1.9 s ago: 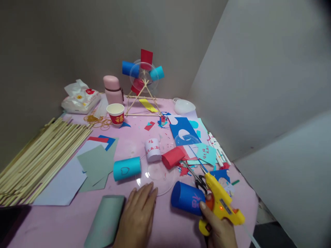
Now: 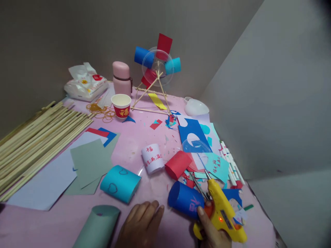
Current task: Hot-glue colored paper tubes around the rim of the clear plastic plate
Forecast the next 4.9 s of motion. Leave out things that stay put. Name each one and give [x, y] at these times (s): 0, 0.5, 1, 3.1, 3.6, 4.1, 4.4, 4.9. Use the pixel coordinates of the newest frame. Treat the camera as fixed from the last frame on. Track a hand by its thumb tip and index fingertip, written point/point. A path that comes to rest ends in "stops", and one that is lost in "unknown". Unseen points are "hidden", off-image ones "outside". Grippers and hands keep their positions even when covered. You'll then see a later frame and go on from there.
yellow hot glue gun: [223, 212] [221, 210] [222, 210] [221, 209] stops
left hand: [151, 221]/[163, 212] [151, 222]/[163, 210] [153, 221]/[163, 210] [166, 217]/[166, 198] [174, 216]/[169, 191] [173, 202]/[175, 188] stops

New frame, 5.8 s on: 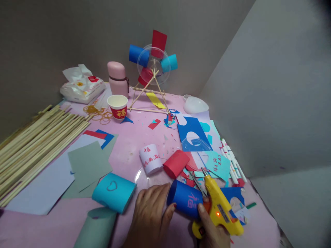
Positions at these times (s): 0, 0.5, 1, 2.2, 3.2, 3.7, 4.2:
yellow hot glue gun: [219, 207] [219, 206] [222, 206] [228, 220] [219, 214] [214, 212] [213, 211]
clear plastic plate with white and red tubes attached: [154, 186] [154, 186] [154, 186] [157, 194] stops
left hand: [172, 205]/[172, 188] [173, 204]/[172, 188] [174, 206]/[172, 187] [151, 225]/[157, 219] [165, 214]/[163, 207] [164, 205]/[163, 197] [165, 205]/[163, 196]
right hand: [198, 218]/[195, 210] [199, 214]/[197, 209] [201, 211]/[201, 206] [210, 217]/[208, 210] [204, 215]/[201, 208] [199, 213]/[197, 207] [197, 212]/[195, 206]

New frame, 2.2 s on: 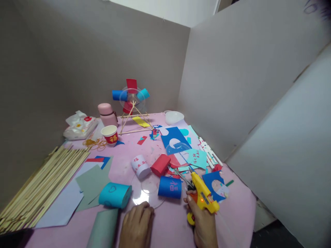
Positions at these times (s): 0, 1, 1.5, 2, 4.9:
yellow hot glue gun: [203, 194] [196, 193] [194, 192] [193, 192] [201, 192]
left hand: [148, 216]/[153, 212] [156, 203]/[155, 200] [156, 198]/[156, 194] [156, 197]/[156, 193] [146, 168]/[143, 165]
right hand: [189, 195]/[190, 193] [183, 195]/[185, 194] [181, 196]/[182, 194] [180, 195]/[181, 194] [189, 192]/[188, 193]

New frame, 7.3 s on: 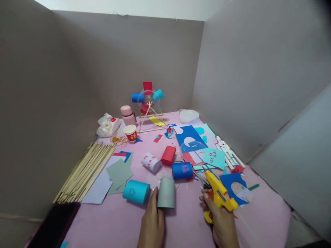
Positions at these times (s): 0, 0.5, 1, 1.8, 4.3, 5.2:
turquoise paper tube with heart: [137, 192] [137, 192] [137, 192] [136, 189] [149, 179] [154, 185]
gray-green paper tube: [167, 193] [167, 193] [167, 191] [167, 218] stops
left hand: [159, 205]/[156, 189] [159, 205]/[157, 189] [160, 202]/[157, 188] [131, 188]/[128, 188] [152, 216]/[160, 210] [160, 203]/[169, 195]

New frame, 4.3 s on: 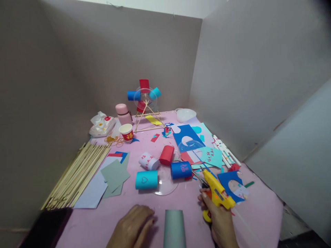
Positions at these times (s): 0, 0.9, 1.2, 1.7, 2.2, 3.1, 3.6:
yellow hot glue gun: [217, 192] [215, 190] [214, 190] [213, 191] [213, 193] [201, 172] [195, 162]
turquoise paper tube with heart: [147, 180] [153, 186] [153, 185] [120, 189] [116, 193] stops
clear plastic plate with white and red tubes attached: [162, 179] [165, 178] [164, 179] [164, 179] [163, 180] [157, 179] [155, 179]
left hand: [151, 218]/[159, 211] [158, 205]/[168, 196] [149, 190]/[141, 184] [121, 201]/[111, 193] [153, 198]/[159, 189] [158, 194]/[162, 193] [150, 193]/[158, 195]

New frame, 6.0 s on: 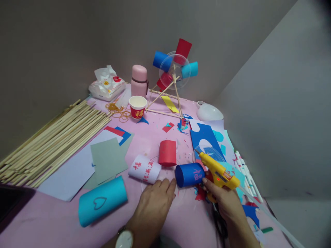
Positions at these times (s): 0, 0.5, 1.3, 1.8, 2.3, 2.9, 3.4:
yellow hot glue gun: [218, 174] [217, 173] [217, 172] [217, 171] [216, 168] stops
left hand: [169, 194]/[174, 182] [169, 194]/[174, 182] [169, 193]/[174, 181] [168, 193]/[174, 182] [167, 192]/[174, 182] [168, 192]/[175, 175] [168, 190]/[181, 172]

